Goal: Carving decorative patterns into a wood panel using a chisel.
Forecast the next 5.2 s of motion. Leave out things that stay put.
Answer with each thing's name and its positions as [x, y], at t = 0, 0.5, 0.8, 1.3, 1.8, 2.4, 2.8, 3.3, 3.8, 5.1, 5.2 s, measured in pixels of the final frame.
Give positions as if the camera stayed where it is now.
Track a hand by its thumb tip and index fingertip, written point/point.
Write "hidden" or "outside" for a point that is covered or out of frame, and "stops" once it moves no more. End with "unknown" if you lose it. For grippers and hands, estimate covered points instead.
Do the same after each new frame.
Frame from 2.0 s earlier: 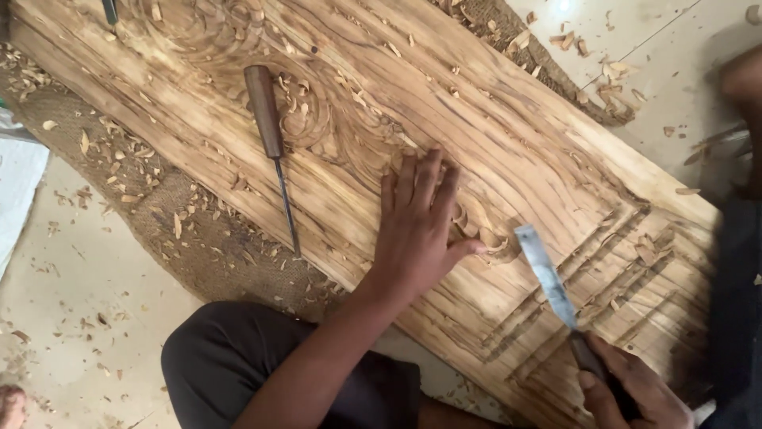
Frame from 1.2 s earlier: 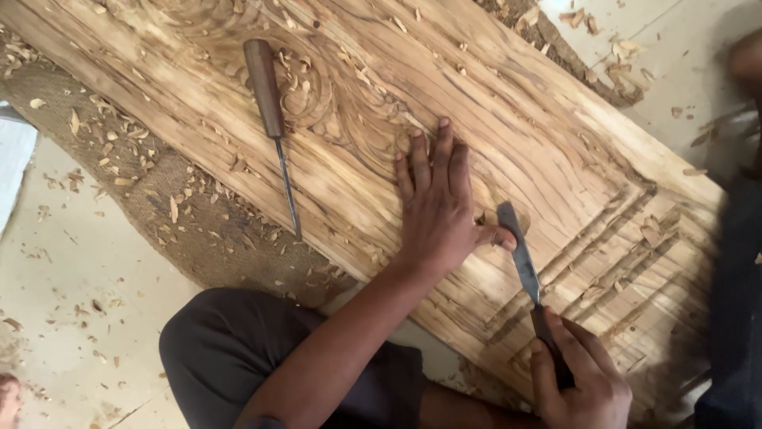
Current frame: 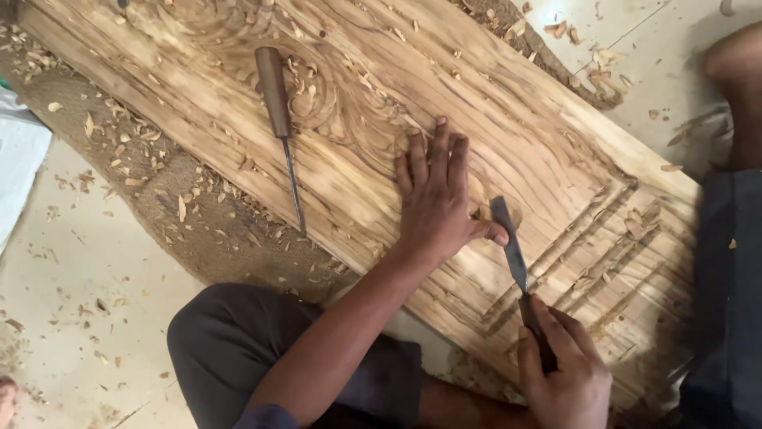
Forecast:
wide flat chisel with dark handle: [524, 290] [521, 282] [522, 279] [517, 276] [546, 264] [521, 263] [517, 250] [539, 315] [529, 275] [538, 284] [529, 285]
left hand: [507, 240]/[457, 137] [504, 233]/[456, 134] [501, 227]/[458, 134] [496, 220]/[456, 132] [488, 227]/[452, 130] [503, 221]/[457, 128] [495, 206]/[455, 124] [452, 232]/[434, 173] [498, 225]/[449, 122] [497, 233]/[442, 123] [503, 234]/[442, 124]
right hand: [525, 327]/[538, 296] [524, 322]/[534, 291] [530, 318]/[536, 288] [524, 309]/[527, 279] [549, 305]/[558, 273] [530, 314]/[537, 283] [533, 288]/[539, 259] [559, 359]/[567, 327] [537, 317]/[550, 286] [552, 324]/[561, 290] [536, 327]/[549, 294]

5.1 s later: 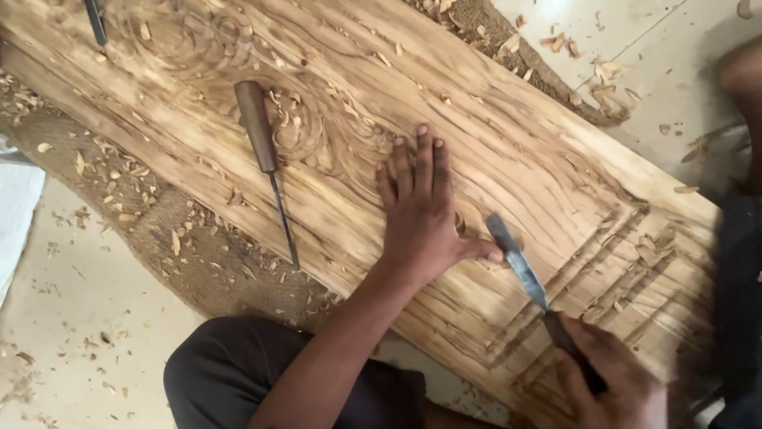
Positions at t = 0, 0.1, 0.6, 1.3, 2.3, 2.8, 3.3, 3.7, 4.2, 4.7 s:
wide flat chisel with dark handle: [544, 307] [534, 307] [538, 309] [529, 294] [651, 297] [550, 355] [545, 364] [545, 359] [551, 297] [548, 336]
left hand: [498, 255]/[434, 141] [504, 255]/[435, 142] [501, 257]/[434, 140] [501, 236]/[434, 138] [488, 208]/[424, 124] [523, 285]/[485, 168] [531, 284]/[487, 166] [533, 279]/[491, 167] [520, 243]/[476, 155] [533, 274]/[490, 163]
right hand: [559, 351]/[568, 314] [544, 353]/[555, 318] [548, 351]/[563, 318] [538, 334]/[550, 302] [646, 357]/[674, 312] [561, 407]/[565, 371] [557, 401]/[564, 371] [553, 392]/[562, 366] [569, 353]/[577, 321] [558, 381]/[569, 352]

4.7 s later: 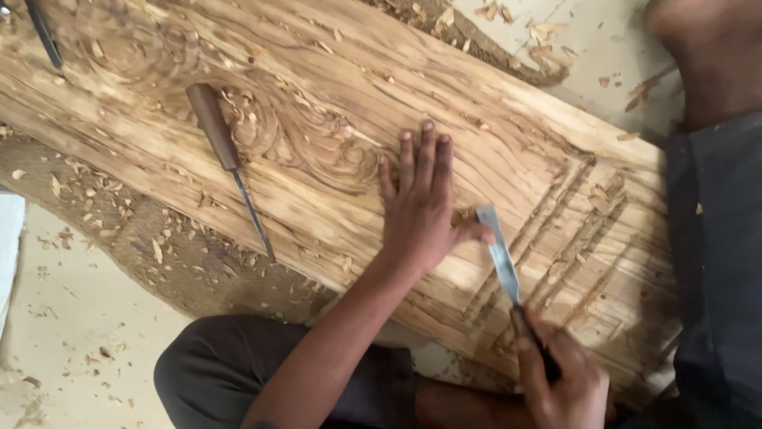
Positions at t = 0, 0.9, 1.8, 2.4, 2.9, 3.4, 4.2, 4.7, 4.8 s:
wide flat chisel with dark handle: [514, 300] [572, 249] [508, 311] [534, 282] [564, 272] [543, 271] [596, 218] [557, 251] [558, 256]
left hand: [494, 243]/[440, 141] [478, 221]/[418, 127] [482, 248]/[419, 139] [484, 238]/[415, 141] [458, 207]/[400, 142] [489, 233]/[400, 149] [449, 195]/[381, 146] [492, 226]/[392, 151] [493, 225]/[393, 150]
right hand: [528, 342]/[535, 313] [575, 306]/[582, 269] [515, 355]/[523, 318] [557, 316]/[555, 288] [588, 309]/[593, 271] [572, 309]/[565, 272] [624, 251]/[625, 209] [594, 294]/[578, 249] [596, 296]/[579, 250]

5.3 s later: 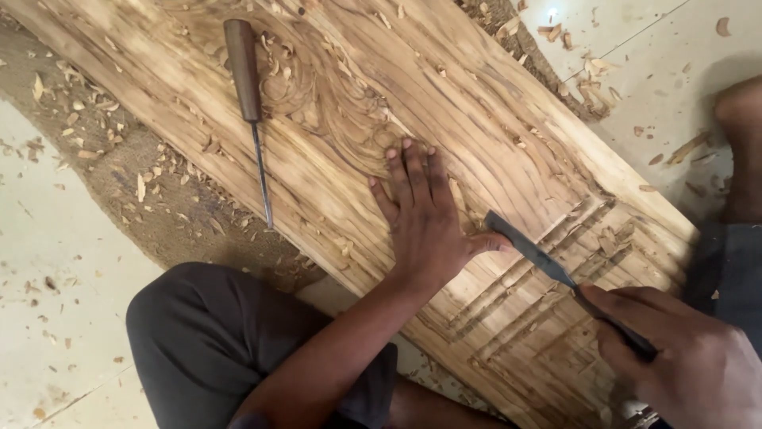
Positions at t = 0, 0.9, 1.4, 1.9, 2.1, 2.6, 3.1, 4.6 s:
wide flat chisel with dark handle: [571, 285] [582, 276] [573, 273] [586, 233] [575, 287] [552, 293] [607, 305] [547, 313]
left hand: [510, 246]/[428, 150] [503, 250]/[430, 156] [509, 243]/[422, 154] [503, 245]/[425, 155] [465, 202]/[423, 146] [510, 249]/[431, 150] [493, 239]/[434, 149] [506, 257]/[450, 139]
right hand: [600, 333]/[594, 287] [610, 319]/[601, 275] [608, 311]/[593, 271] [593, 294]/[603, 255] [600, 330]/[603, 287] [572, 338]/[576, 296] [619, 339]/[629, 299] [556, 354]/[569, 321]

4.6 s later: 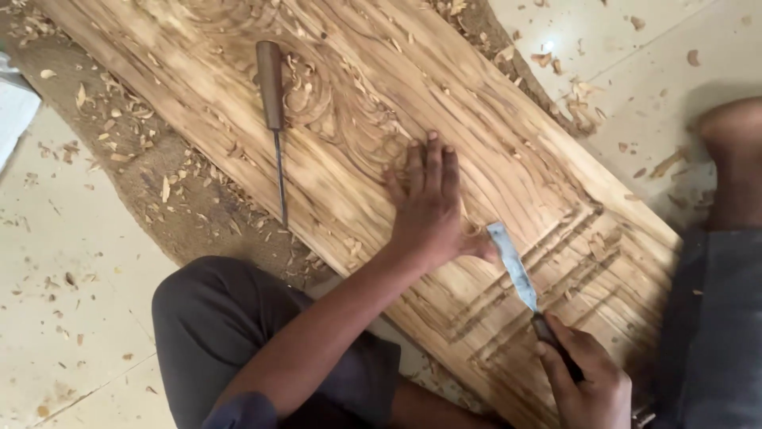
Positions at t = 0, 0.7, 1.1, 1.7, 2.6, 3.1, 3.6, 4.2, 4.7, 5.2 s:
wide flat chisel with dark handle: [535, 309] [527, 299] [534, 272] [520, 287] [542, 287] [542, 278] [582, 209] [517, 298] [519, 288] [546, 268]
left hand: [496, 255]/[445, 145] [504, 243]/[448, 144] [490, 238]/[448, 139] [501, 229]/[453, 141] [498, 244]/[431, 146] [496, 236]/[429, 144] [483, 244]/[424, 145] [499, 245]/[453, 137] [497, 236]/[451, 134] [440, 225]/[431, 216]
right hand: [544, 347]/[555, 316] [527, 330]/[540, 303] [534, 315]/[547, 286] [526, 321]/[541, 294] [557, 325]/[559, 287] [556, 308]/[559, 276] [618, 264]/[605, 236] [520, 338]/[532, 307] [520, 319]/[532, 291] [540, 310]/[557, 279]

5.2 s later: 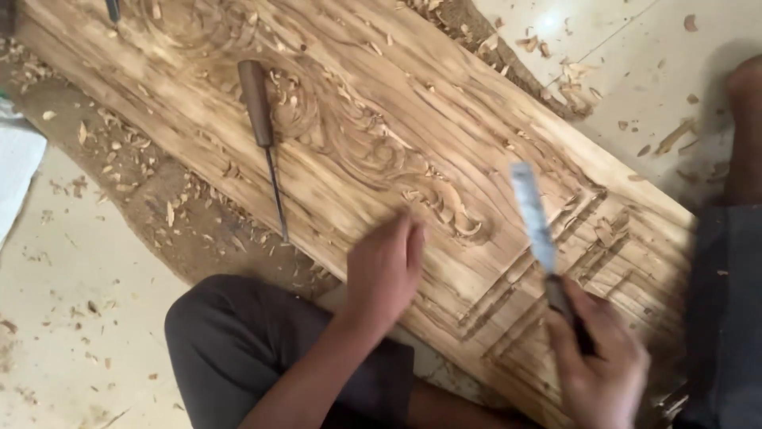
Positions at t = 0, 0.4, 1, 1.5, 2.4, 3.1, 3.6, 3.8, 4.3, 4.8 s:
wide flat chisel with dark handle: [550, 271] [536, 299] [515, 293] [520, 309] [507, 300] [535, 323] [511, 315] [507, 319] [502, 322] [565, 269]
left hand: [438, 234]/[429, 225] [505, 258]/[504, 273] [494, 244]/[496, 252] [490, 238]/[493, 245] [489, 241]/[491, 247] [469, 264]/[445, 227] [493, 258]/[420, 166] [489, 254]/[420, 166] [486, 256]/[422, 167] [438, 256]/[413, 213]
right hand: [547, 314]/[563, 281] [547, 336]/[551, 299] [523, 328]/[529, 299] [522, 334]/[527, 308] [515, 335]/[520, 305] [545, 359]/[554, 328] [517, 347]/[522, 318] [512, 352]/[517, 323] [507, 356]/[514, 328] [559, 321]/[580, 282]

